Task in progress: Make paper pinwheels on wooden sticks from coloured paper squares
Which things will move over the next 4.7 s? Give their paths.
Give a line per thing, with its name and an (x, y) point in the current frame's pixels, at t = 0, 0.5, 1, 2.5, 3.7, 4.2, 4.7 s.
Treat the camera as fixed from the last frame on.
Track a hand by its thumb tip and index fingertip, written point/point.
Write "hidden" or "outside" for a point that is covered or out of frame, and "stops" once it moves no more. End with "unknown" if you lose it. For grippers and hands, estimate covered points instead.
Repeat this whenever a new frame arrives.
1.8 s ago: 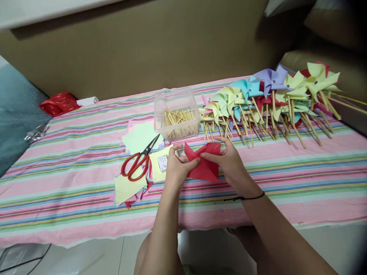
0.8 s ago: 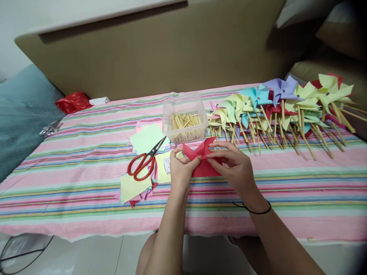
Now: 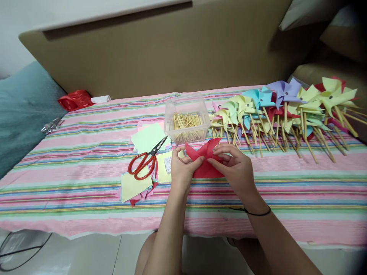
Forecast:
red paper pinwheel: (206, 158) (207, 159) (207, 158) (207, 159) (197, 152) (203, 152) (205, 153)
left hand: (207, 156)/(188, 148) (208, 156)/(191, 148) (209, 156)/(190, 148) (208, 158)/(189, 149) (198, 150)/(181, 150) (204, 152)/(187, 150) (206, 153)/(190, 151)
right hand: (209, 158)/(215, 154) (211, 157)/(217, 145) (211, 156)/(217, 144) (210, 156)/(224, 143) (209, 156)/(207, 154) (209, 157)/(212, 154) (208, 156)/(212, 152)

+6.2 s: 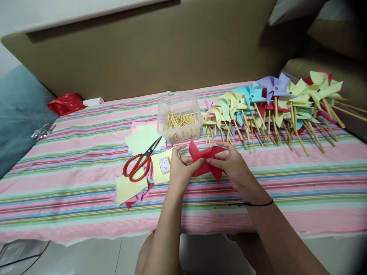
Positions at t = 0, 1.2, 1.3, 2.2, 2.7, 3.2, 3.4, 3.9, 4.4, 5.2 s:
red paper pinwheel: (206, 160) (200, 156) (201, 157) (202, 157) (202, 158) (173, 150) (174, 150) (175, 151) (177, 151) (188, 153)
left hand: (207, 157)/(187, 146) (201, 155)/(181, 148) (202, 155)/(182, 148) (203, 157)/(185, 148) (203, 156)/(184, 147) (172, 150)/(154, 147) (174, 150)/(156, 149) (174, 151)/(157, 149) (177, 151)/(159, 149) (189, 153)/(170, 149)
right hand: (207, 158)/(217, 144) (204, 154)/(212, 144) (204, 155)/(213, 145) (205, 155)/(217, 144) (204, 156)/(216, 144) (212, 161)/(207, 164) (207, 164)/(203, 167) (210, 162)/(203, 164) (209, 160)/(204, 164) (215, 148)/(218, 146)

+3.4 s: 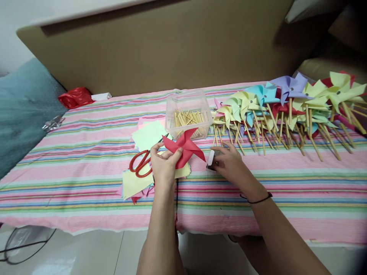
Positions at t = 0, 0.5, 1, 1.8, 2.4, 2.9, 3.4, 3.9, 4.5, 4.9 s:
red paper pinwheel: (183, 147) (183, 148) (186, 148) (197, 151) (200, 151) (202, 152) (202, 152) (205, 153) (208, 157) (207, 158)
left hand: (182, 147)/(165, 145) (183, 148)/(165, 145) (185, 148)/(167, 145) (198, 151)/(178, 146) (205, 153)/(184, 146) (208, 154)/(186, 147) (207, 154)/(186, 146) (209, 156)/(188, 148) (210, 158)/(200, 147) (208, 159)/(208, 156)
right hand: (214, 163)/(209, 166) (217, 161)/(209, 163) (216, 159)/(211, 163) (225, 147)/(228, 145) (209, 155)/(209, 156) (210, 155)/(210, 156) (211, 155)/(210, 156) (211, 155)/(213, 158) (212, 157)/(223, 141) (210, 158)/(224, 138)

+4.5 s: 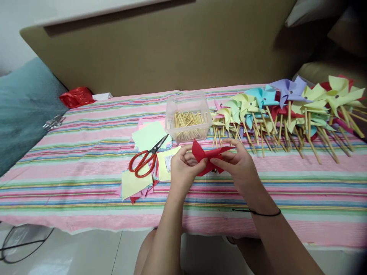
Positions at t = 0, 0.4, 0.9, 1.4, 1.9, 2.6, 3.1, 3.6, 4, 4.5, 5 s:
red paper pinwheel: (208, 158) (207, 160) (207, 161) (208, 161) (208, 158) (193, 152) (178, 154) (166, 156) (177, 158) (181, 159) (183, 155)
wooden stick: hidden hidden hidden hidden hidden hidden hidden hidden hidden (191, 114) (198, 147)
left hand: (210, 159)/(199, 148) (207, 161)/(207, 157) (207, 161)/(198, 151) (210, 161)/(193, 150) (209, 157)/(193, 149) (194, 151)/(179, 145) (181, 153)/(169, 148) (167, 153)/(161, 150) (173, 155)/(170, 152) (179, 158)/(174, 154) (183, 153)/(178, 144)
right hand: (211, 158)/(223, 143) (210, 159)/(224, 139) (209, 160)/(224, 140) (211, 159)/(225, 141) (213, 156)/(226, 137) (220, 148)/(227, 137) (193, 159)/(190, 150) (198, 125)/(196, 122) (185, 121)/(188, 116) (183, 106)/(186, 107) (200, 150)/(200, 156)

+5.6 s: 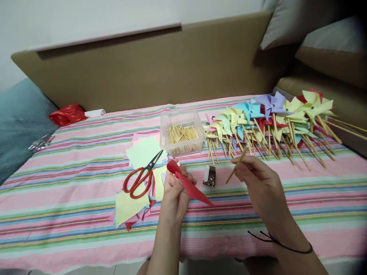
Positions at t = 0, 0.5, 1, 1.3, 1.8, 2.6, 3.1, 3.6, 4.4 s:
red paper pinwheel: (186, 183) (190, 193) (196, 186) (195, 188) (197, 189) stops
wooden stick: (236, 166) (213, 181) (205, 175) (201, 179) (202, 180) (200, 179) (200, 179) (202, 181) (197, 185)
left hand: (185, 176)/(177, 163) (187, 177)/(178, 165) (193, 178)/(178, 160) (193, 179)/(177, 160) (195, 180)/(178, 160) (191, 178)/(176, 162) (194, 180)/(176, 162) (196, 179)/(177, 164) (187, 178)/(173, 163)
right hand: (236, 165)/(232, 163) (214, 187)/(209, 171) (212, 178)/(209, 185) (210, 181)/(205, 188) (210, 179)/(205, 190) (210, 181)/(202, 184) (210, 181)/(202, 185) (213, 184)/(201, 182) (211, 190)/(197, 185)

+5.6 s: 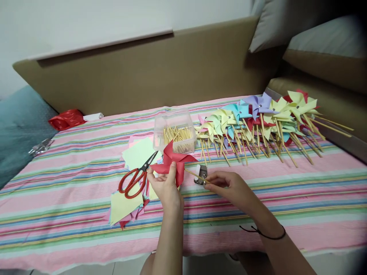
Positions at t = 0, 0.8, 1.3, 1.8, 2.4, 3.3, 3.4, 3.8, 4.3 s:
red paper pinwheel: (174, 162) (205, 122) (202, 127) (199, 132) stops
wooden stick: (196, 176) (222, 151) (211, 148) (206, 154) (206, 154) (206, 154) (206, 154) (206, 154) hidden
small white labelled box: hidden hidden hidden (156, 183) (158, 182) (122, 181) (122, 182) (132, 181) (154, 181)
yellow paper square with slits: (153, 189) (153, 189) (153, 189) (153, 189) (153, 189) (160, 182) (160, 183) (159, 182) (179, 164)
left hand: (175, 162)/(158, 165) (157, 159)/(164, 155) (153, 162)/(160, 159) (133, 165)/(139, 163) (166, 191)/(162, 175) (135, 176)/(132, 174) (135, 175)/(132, 175) (143, 174)/(139, 177) (163, 184)/(158, 175)
right hand: (205, 185)/(204, 184) (227, 163)/(226, 165) (214, 157)/(214, 163) (209, 160)/(214, 163) (179, 186)/(171, 184) (175, 190)/(175, 197) (175, 190)/(175, 196) (175, 184)/(176, 188) (194, 169)/(197, 171)

